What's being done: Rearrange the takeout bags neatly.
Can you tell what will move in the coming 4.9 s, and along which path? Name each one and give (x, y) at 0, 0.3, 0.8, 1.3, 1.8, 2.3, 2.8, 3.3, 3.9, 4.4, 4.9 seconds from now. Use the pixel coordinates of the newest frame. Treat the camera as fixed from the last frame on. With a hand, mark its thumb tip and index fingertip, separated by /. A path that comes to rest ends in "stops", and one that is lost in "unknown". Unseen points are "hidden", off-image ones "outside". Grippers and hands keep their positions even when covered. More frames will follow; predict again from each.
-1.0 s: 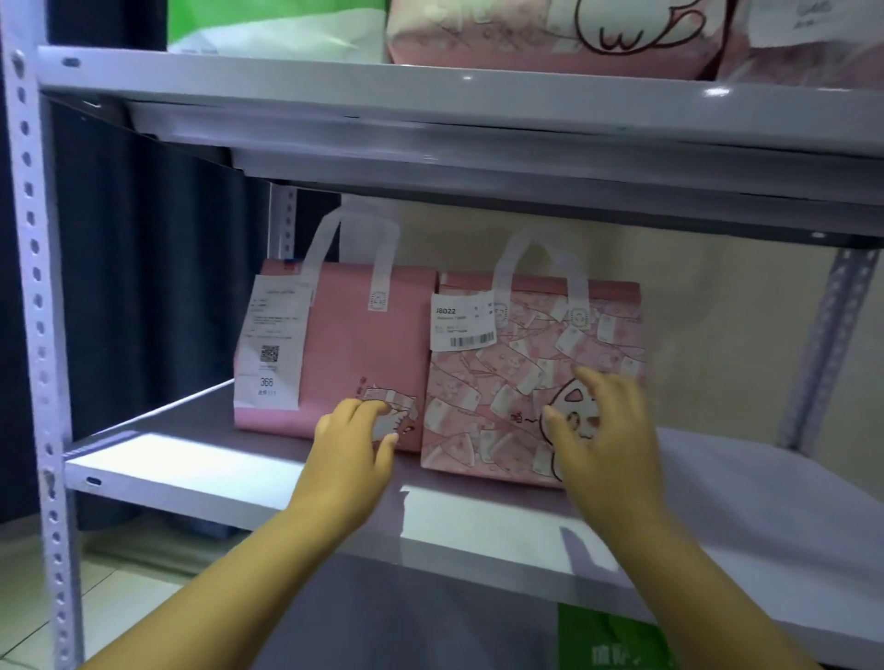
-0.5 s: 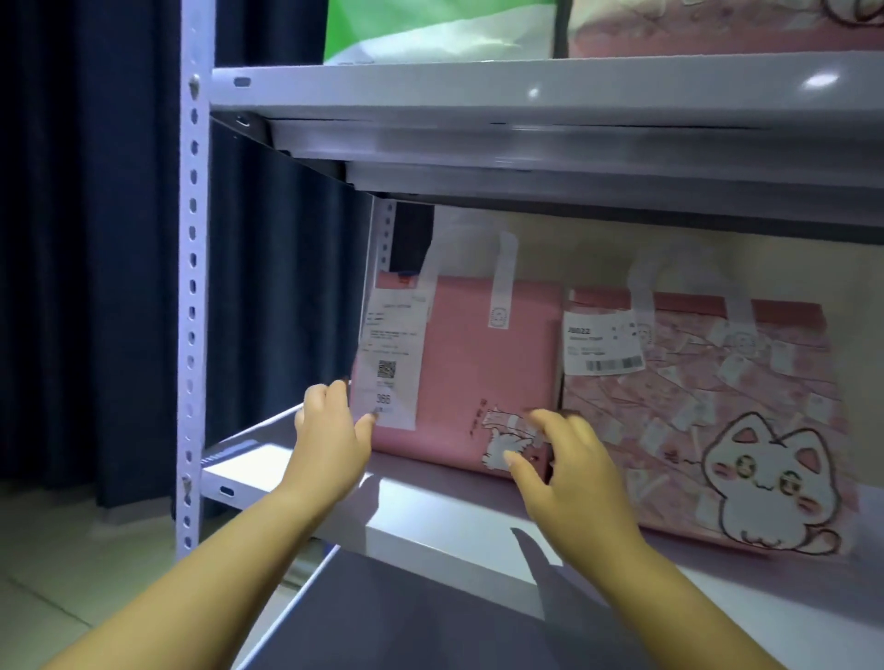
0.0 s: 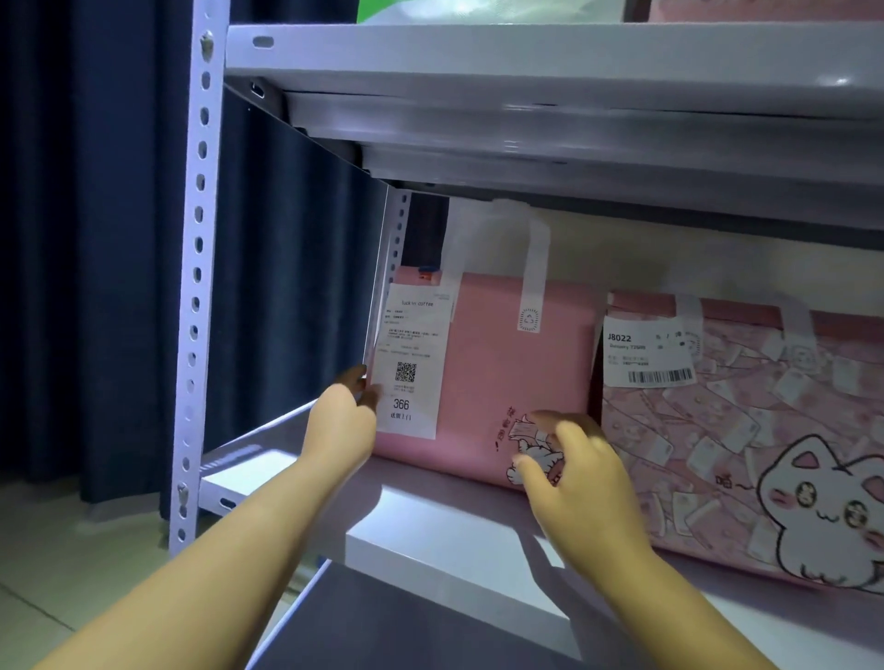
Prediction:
plain pink takeout bag with long receipt: (483, 378) (487, 377) (438, 373) stops
pink patterned takeout bag with white cat: (760, 435) (760, 435) (760, 435) (760, 435) (760, 435) (656, 420) (541, 385) stops
left hand: (374, 386)/(385, 374) (366, 383)/(375, 378) (296, 393)/(320, 366) (393, 391)/(378, 360) (643, 467)/(604, 429) (614, 489)/(590, 448) (755, 548)/(724, 496) outside outside outside outside
right hand: (518, 451)/(530, 437) (506, 448)/(526, 454) (495, 444)/(525, 420) (525, 433)/(556, 388) (822, 493)/(869, 454) (824, 522)/(854, 486) outside outside outside outside outside

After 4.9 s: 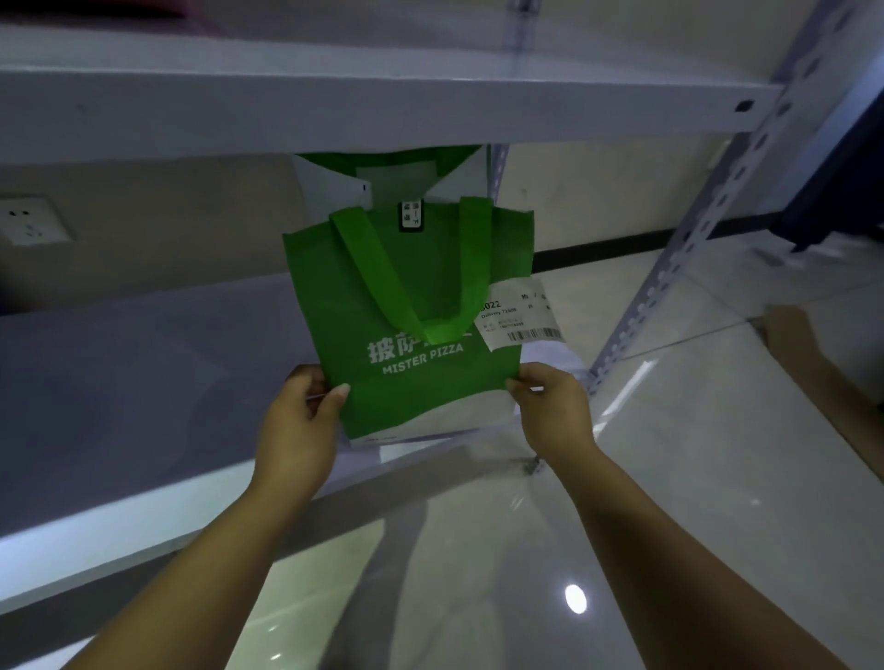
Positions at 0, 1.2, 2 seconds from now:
green Mister Pizza takeout bag: (416, 321) (753, 455) hidden
left hand: (342, 381)/(344, 385) outside unknown
right hand: (513, 379)/(500, 373) (837, 522)/outside outside

